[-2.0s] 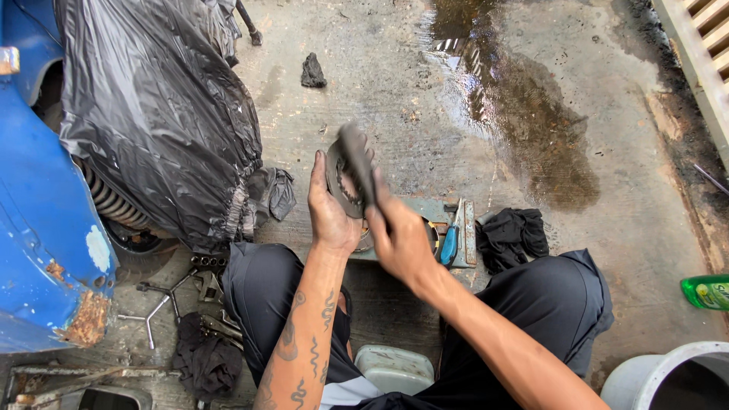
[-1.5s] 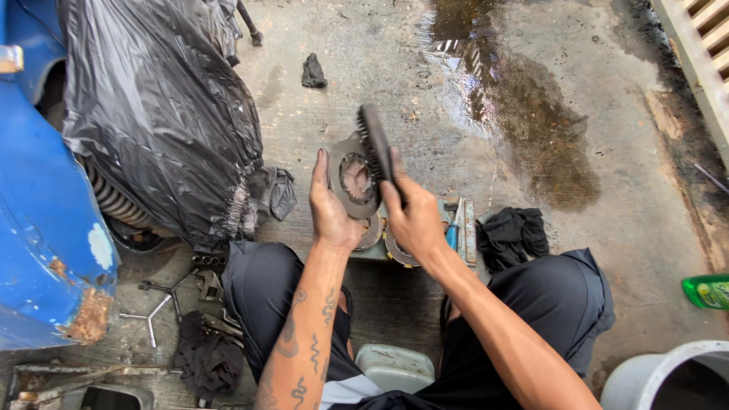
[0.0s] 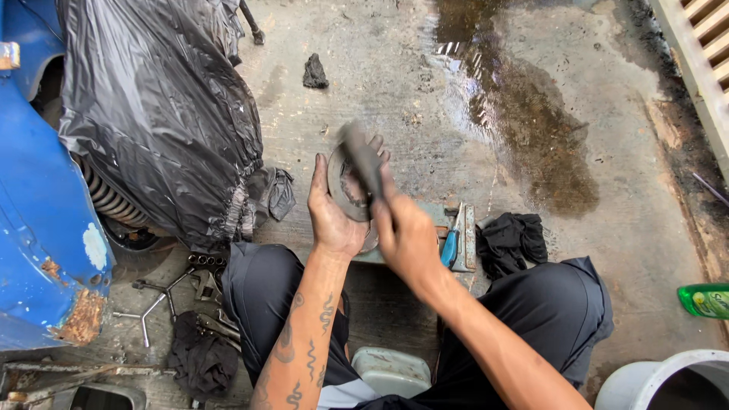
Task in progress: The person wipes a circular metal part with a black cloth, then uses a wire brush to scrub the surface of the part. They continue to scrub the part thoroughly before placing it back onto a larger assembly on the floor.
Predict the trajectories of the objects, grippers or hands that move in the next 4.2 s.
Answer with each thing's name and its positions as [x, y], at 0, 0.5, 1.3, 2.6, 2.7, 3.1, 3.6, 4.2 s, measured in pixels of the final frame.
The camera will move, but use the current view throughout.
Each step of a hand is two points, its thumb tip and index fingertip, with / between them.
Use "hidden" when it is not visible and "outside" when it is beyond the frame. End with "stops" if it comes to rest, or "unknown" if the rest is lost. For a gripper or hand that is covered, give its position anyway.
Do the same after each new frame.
toothed steel clutch plate: [355, 182] [356, 182] [350, 183] [372, 185] [372, 187] [355, 183] [361, 184] [352, 181]
black wire brush: [366, 171] [352, 190] [349, 191] [417, 150] [407, 152] [374, 167] [384, 160] [364, 170]
left hand: [320, 155]/[356, 136] [319, 152]/[360, 134] [309, 152]/[353, 136] [314, 160]/[375, 134] [325, 157]/[379, 138] [298, 163]/[354, 137] [303, 164]/[359, 134] [294, 159]/[352, 131]
right hand: [375, 211]/[376, 173] [370, 216]/[370, 186] [364, 216]/[365, 177] [396, 179]/[405, 187] [386, 186]/[409, 167] [378, 209]/[378, 172] [389, 198]/[390, 162] [371, 212]/[374, 174]

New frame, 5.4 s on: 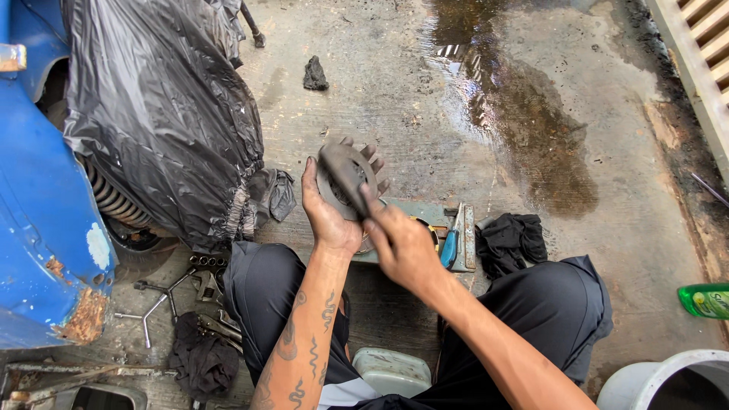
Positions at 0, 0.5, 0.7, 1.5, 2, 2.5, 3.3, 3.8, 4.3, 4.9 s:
toothed steel clutch plate: [346, 182] [350, 178] [353, 183] [359, 178] [362, 185] [358, 183] [352, 188] [364, 182] [353, 181] [358, 182]
black wire brush: [351, 188] [345, 192] [360, 175] [414, 174] [375, 168] [379, 161] [360, 179] [419, 172] [350, 196] [357, 180]
left hand: [311, 158]/[349, 140] [304, 157]/[356, 136] [305, 159]/[351, 135] [317, 162]/[355, 131] [325, 161]/[364, 144] [315, 160]/[357, 142] [318, 158]/[361, 140] [320, 168]/[353, 127] [320, 159]/[360, 141] [319, 156]/[363, 137]
right hand: [370, 216]/[366, 182] [365, 225]/[362, 189] [371, 213]/[370, 175] [389, 188]/[398, 206] [377, 203]/[391, 168] [378, 204]/[382, 167] [372, 208]/[375, 168] [393, 183]/[403, 201] [371, 219]/[378, 176] [371, 211]/[378, 172]

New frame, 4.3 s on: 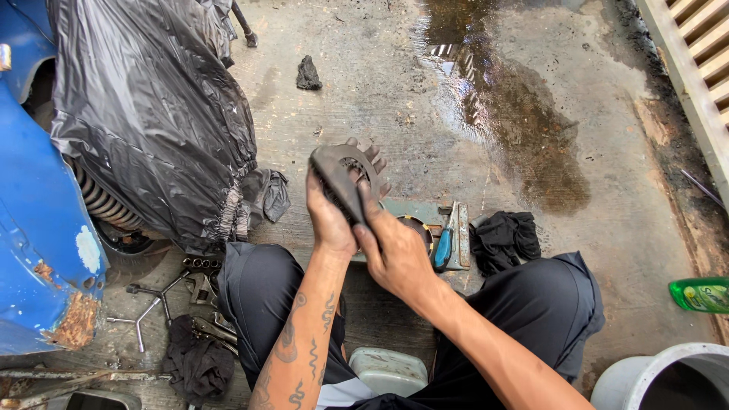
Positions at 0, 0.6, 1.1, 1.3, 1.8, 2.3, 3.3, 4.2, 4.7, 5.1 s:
black wire brush: [344, 196] [352, 180] [402, 181] [413, 160] [369, 163] [367, 158] [358, 171] [370, 160] [349, 180] [357, 170]
left hand: [314, 159]/[354, 141] [312, 157]/[357, 136] [316, 168]/[341, 134] [310, 158]/[356, 128] [305, 161]/[354, 140] [300, 155]/[351, 142] [298, 161]/[344, 136] [302, 159]/[346, 138] [308, 160]/[346, 134] [304, 158]/[353, 138]
right hand: [366, 219]/[373, 175] [366, 211]/[372, 172] [382, 186]/[390, 204] [389, 180]/[397, 192] [372, 209]/[375, 169] [372, 200]/[380, 160] [371, 212]/[367, 169] [371, 210]/[371, 172] [360, 215]/[358, 176] [364, 215]/[363, 175]

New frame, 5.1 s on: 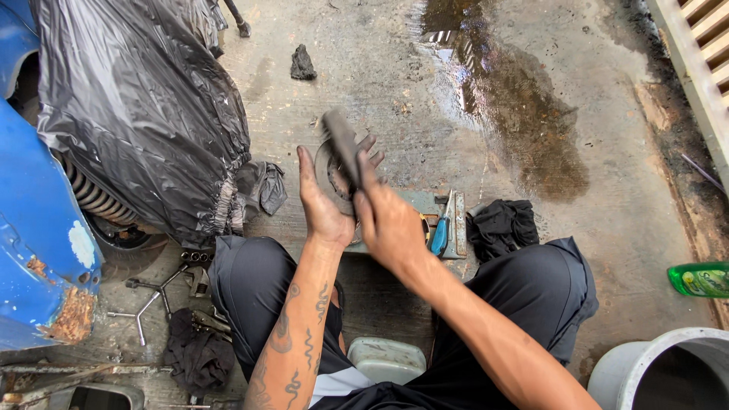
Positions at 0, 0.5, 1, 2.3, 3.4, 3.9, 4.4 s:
black wire brush: [350, 159] [352, 155] [400, 151] [326, 186] [402, 163] [333, 181] [354, 159]
left hand: [295, 149]/[345, 127] [284, 154]/[339, 131] [296, 150]/[331, 126] [298, 146]/[351, 130] [309, 160]/[341, 125] [301, 151]/[344, 131] [303, 147]/[343, 124]
right hand: [358, 205]/[356, 164] [354, 205]/[352, 165] [376, 176]/[393, 177] [350, 215]/[348, 177] [378, 175]/[387, 193] [361, 211]/[361, 166] [361, 205]/[364, 164]

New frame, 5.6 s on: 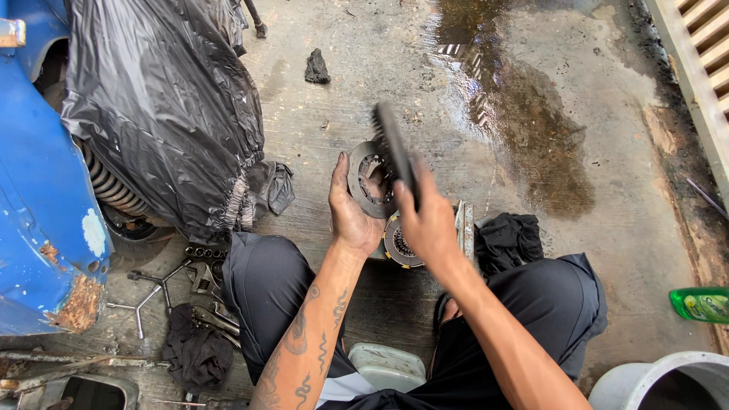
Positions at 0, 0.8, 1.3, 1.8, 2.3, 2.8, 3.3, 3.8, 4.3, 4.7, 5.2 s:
toothed steel clutch plate: [375, 179] [360, 176] [357, 178] [357, 175] [331, 164] [380, 167] [393, 162] [346, 172] [348, 176] [352, 177] [347, 171]
black wire brush: [398, 155] [388, 161] [370, 172] [356, 177] [400, 161] [448, 147] [472, 146] [395, 158] [354, 171] [363, 169] [362, 168]
left hand: [340, 154]/[372, 139] [319, 152]/[364, 133] [314, 155]/[359, 131] [302, 148]/[363, 128] [280, 151]/[324, 118] [334, 147]/[370, 132] [342, 149]/[367, 138] [285, 148]/[349, 120] [287, 154]/[359, 121] stops
right hand: [393, 190]/[410, 160] [387, 201]/[393, 160] [374, 210]/[380, 169] [367, 215]/[369, 176] [383, 202]/[396, 175] [413, 170]/[419, 188] [435, 173]/[440, 182] [382, 218]/[408, 163] [371, 215]/[372, 171] [365, 220]/[368, 174] [360, 223]/[367, 181]

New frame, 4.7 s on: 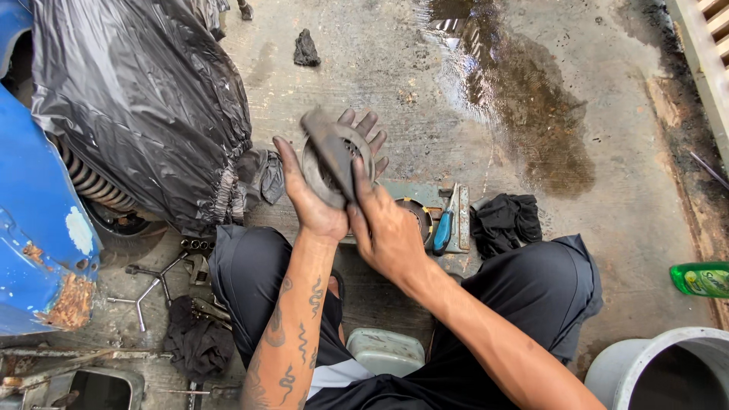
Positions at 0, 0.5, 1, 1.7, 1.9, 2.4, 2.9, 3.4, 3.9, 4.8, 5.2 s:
toothed steel clutch plate: [338, 167] [332, 162] [354, 179] [392, 175] [402, 178] [417, 196] [429, 196] [401, 205] [415, 224] [408, 222] [403, 221]
black wire brush: [336, 162] [337, 161] [413, 143] [507, 183] [506, 208] [486, 251] stops
left hand: [272, 147]/[345, 112] [266, 148]/[341, 111] [310, 143]/[334, 145] [377, 168]/[375, 161] [387, 175]/[386, 168] [402, 192]/[398, 185] [412, 191]/[411, 184] [378, 199]/[375, 193] [386, 214]/[386, 207] [384, 222]/[381, 219] [377, 220]/[378, 218]
right hand: [355, 211]/[355, 164] [350, 214]/[354, 170] [395, 180]/[402, 176] [488, 172]/[492, 177] [491, 201]/[496, 205] [477, 250]/[482, 248] [485, 245]/[486, 243] [428, 212]/[425, 196] [445, 223]/[443, 214] [435, 215]/[435, 207] [460, 219]/[462, 215]

